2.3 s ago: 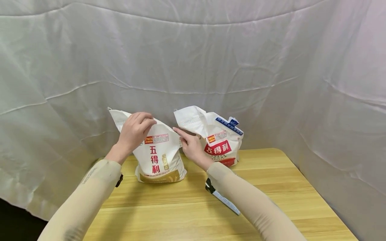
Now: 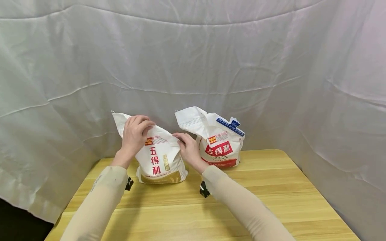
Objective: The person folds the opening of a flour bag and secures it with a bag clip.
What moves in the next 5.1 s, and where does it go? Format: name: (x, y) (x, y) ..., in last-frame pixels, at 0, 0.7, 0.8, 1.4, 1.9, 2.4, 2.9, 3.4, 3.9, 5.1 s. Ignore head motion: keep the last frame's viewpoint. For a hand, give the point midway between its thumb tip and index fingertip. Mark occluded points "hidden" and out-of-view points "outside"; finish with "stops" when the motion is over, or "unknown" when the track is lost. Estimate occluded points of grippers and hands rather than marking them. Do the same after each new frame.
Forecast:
right hand: (177, 138) (177, 138) (177, 137) (180, 137) (190, 139) (205, 144) (217, 155) (224, 169) (227, 182) (228, 194)

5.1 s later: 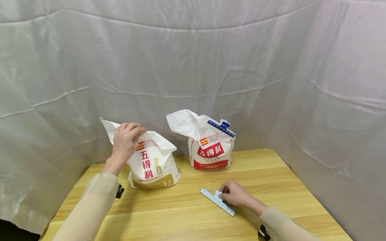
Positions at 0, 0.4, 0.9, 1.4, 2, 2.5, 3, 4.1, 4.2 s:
light blue bag clip: (218, 202) (218, 202) (217, 197) (213, 188) (203, 175) (195, 163) (188, 158) (170, 144) (169, 142)
right hand: (221, 195) (221, 195) (219, 189) (216, 181) (209, 169) (202, 160) (195, 152) (181, 138) (179, 137)

